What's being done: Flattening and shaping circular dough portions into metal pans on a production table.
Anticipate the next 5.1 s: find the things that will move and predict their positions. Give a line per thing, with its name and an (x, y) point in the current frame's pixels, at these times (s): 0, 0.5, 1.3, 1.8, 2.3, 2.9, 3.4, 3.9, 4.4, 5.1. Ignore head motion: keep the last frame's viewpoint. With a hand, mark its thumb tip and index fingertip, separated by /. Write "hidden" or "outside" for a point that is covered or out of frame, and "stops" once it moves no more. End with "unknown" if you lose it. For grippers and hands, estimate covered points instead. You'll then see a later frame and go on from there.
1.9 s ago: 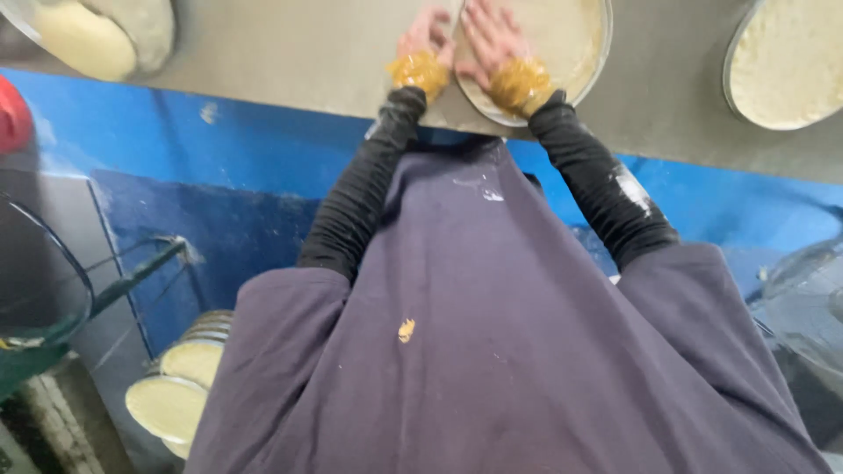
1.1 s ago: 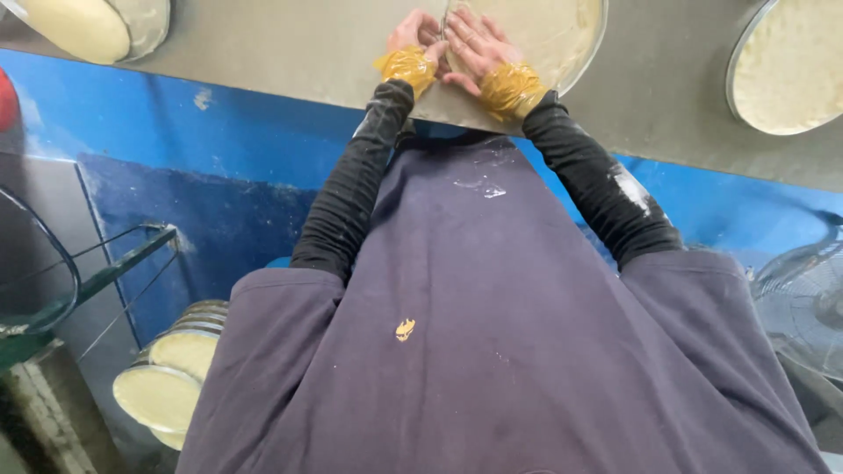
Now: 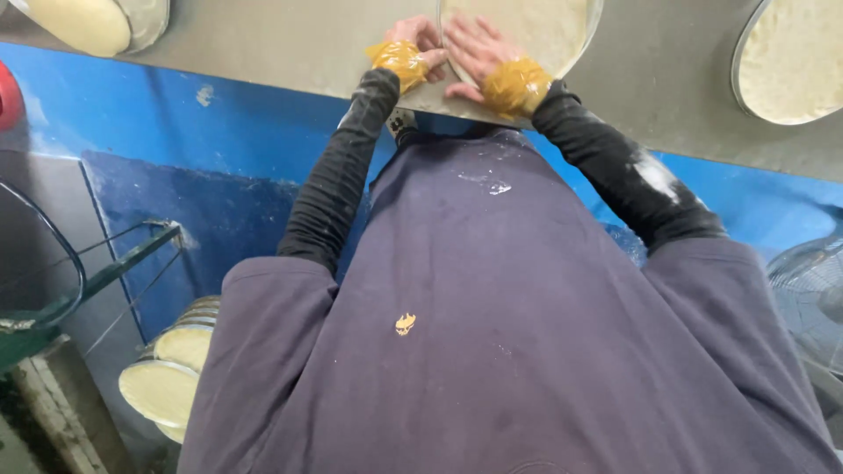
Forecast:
round metal pan with dough: (520, 20) (524, 31) (518, 38) (528, 46) (522, 42) (524, 41) (523, 36) stops
right hand: (447, 96)/(446, 37) (446, 73)/(447, 28) (441, 84)/(446, 22) (453, 118)/(448, 55) (450, 63)/(452, 10) (450, 67)/(453, 19) (449, 96)/(447, 45) (446, 81)/(443, 29) (445, 72)/(442, 28) (449, 115)/(450, 39)

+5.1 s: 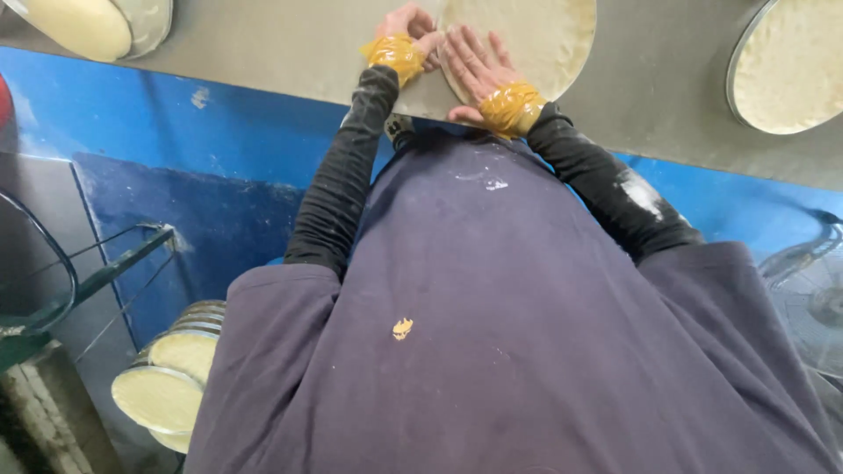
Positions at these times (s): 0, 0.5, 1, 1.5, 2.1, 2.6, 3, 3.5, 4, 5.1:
round metal pan with dough: (518, 37) (516, 54) (518, 48) (521, 25) (524, 36) hidden hidden hidden hidden hidden
round metal pan with dough: hidden hidden hidden hidden outside outside outside (518, 51) (548, 70) (557, 62)
left hand: (443, 44)/(434, 33) (442, 40)/(436, 26) (445, 41)/(438, 27) (442, 38)/(436, 24) (448, 42)/(442, 22) outside outside (442, 66)/(433, 66) (465, 63)/(461, 58) (477, 63)/(469, 60)
right hand: (447, 120)/(446, 45) (479, 112)/(498, 39) (463, 83)/(476, 17) unknown

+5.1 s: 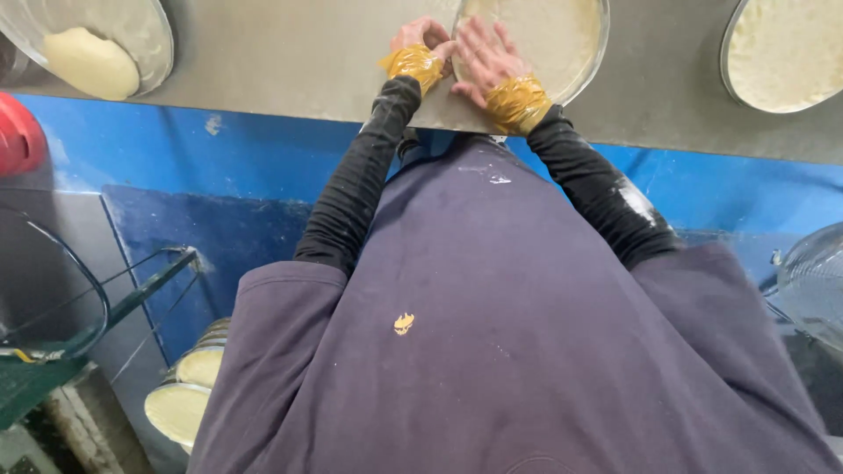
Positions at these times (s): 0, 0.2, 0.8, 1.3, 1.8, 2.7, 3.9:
round metal pan with dough: (531, 37) (531, 32) (523, 32) (525, 24) stops
right hand: (451, 97)/(455, 40) (447, 101)/(452, 37) (447, 86)/(450, 22) (450, 87)/(454, 27) (452, 104)/(450, 41) (445, 86)/(450, 23) (452, 101)/(448, 37)

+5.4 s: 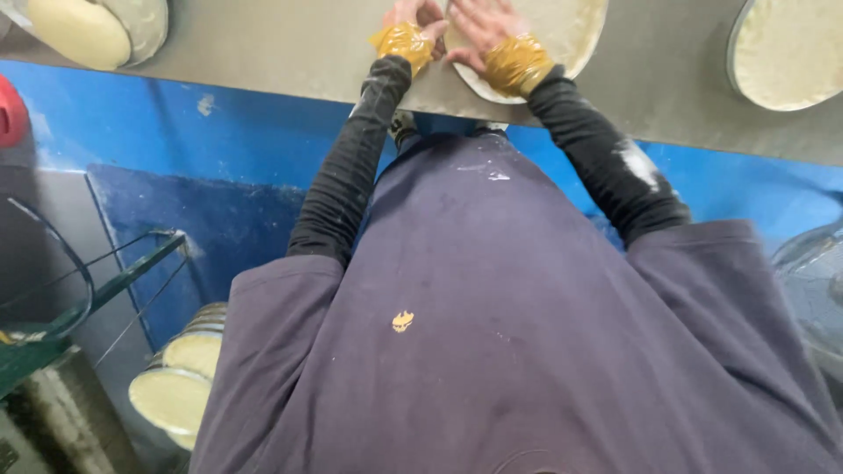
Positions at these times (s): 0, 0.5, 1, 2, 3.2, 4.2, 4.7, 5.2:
round metal pan with dough: (526, 29) (523, 36) (519, 39) (518, 37) (514, 44) (519, 39) stops
left hand: (444, 32)/(438, 28) (444, 41)/(436, 35) (442, 38)/(433, 31) (515, 72)/(490, 4) (529, 60)/(513, 0) (529, 54)/outside (521, 62)/outside (533, 53)/outside
right hand: (447, 70)/(451, 15) (442, 52)/outside (449, 99)/(452, 29) (588, 46)/(598, 11) stops

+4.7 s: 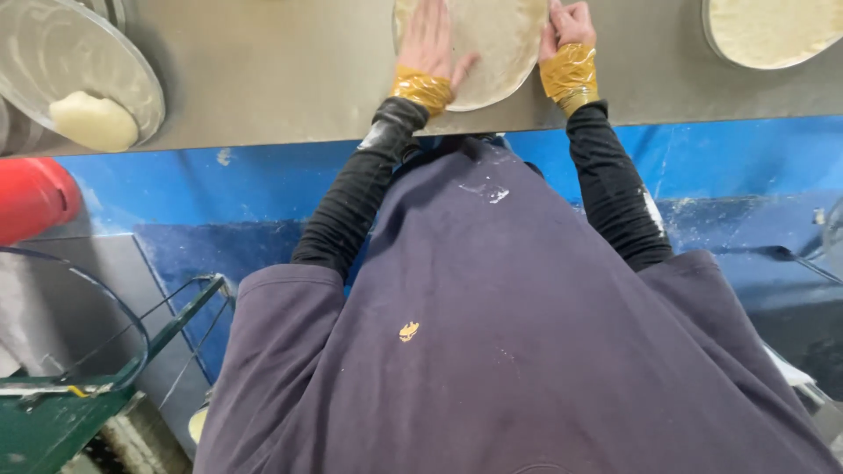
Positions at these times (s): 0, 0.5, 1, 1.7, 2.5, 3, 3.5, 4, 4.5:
left hand: (476, 60)/(442, 1) (484, 49)/outside (467, 28)/outside (401, 42)/(388, 27) (405, 44)/(390, 28) (396, 47)/(387, 27) (394, 44)/(383, 25) (478, 84)/(443, 16) (515, 94)/(511, 21)
right hand: (549, 27)/(548, 0) (548, 28)/outside (548, 27)/outside (412, 95)/(399, 51) (400, 41)/outside (400, 21)/outside unknown

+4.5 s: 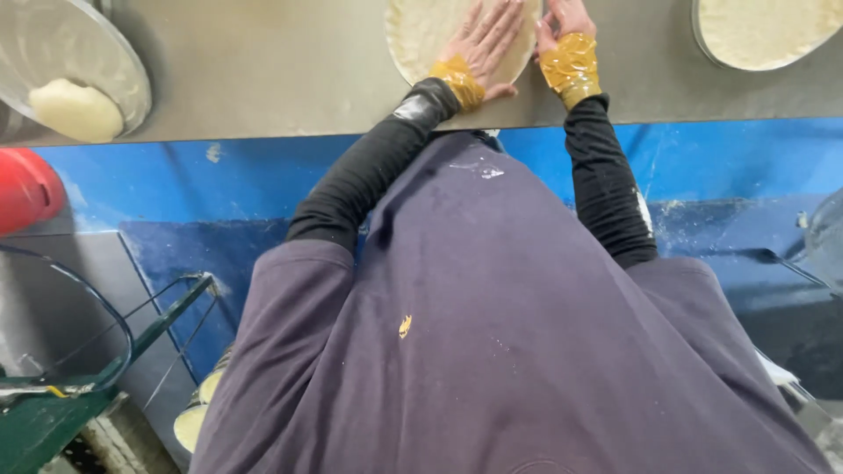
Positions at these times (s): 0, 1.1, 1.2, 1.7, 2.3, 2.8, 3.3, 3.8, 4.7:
round metal pan with dough: (464, 26) (469, 30) (472, 21) (572, 26) outside outside stops
round metal pan with dough: hidden hidden outside outside outside outside (441, 11) outside outside
left hand: (522, 80)/(518, 4) (388, 35)/(381, 22) (396, 47)/(385, 25) (416, 24)/(411, 4) outside (287, 25)/(269, 5) (381, 51)/(372, 34) (389, 50)/(383, 37) (383, 30)/(374, 27)
right hand: (541, 17)/(544, 5) (544, 17)/outside (549, 19)/outside (637, 70)/(656, 52) outside (707, 24)/(719, 2) (398, 97)/(384, 45) (383, 63)/(375, 5) (390, 79)/(376, 23)

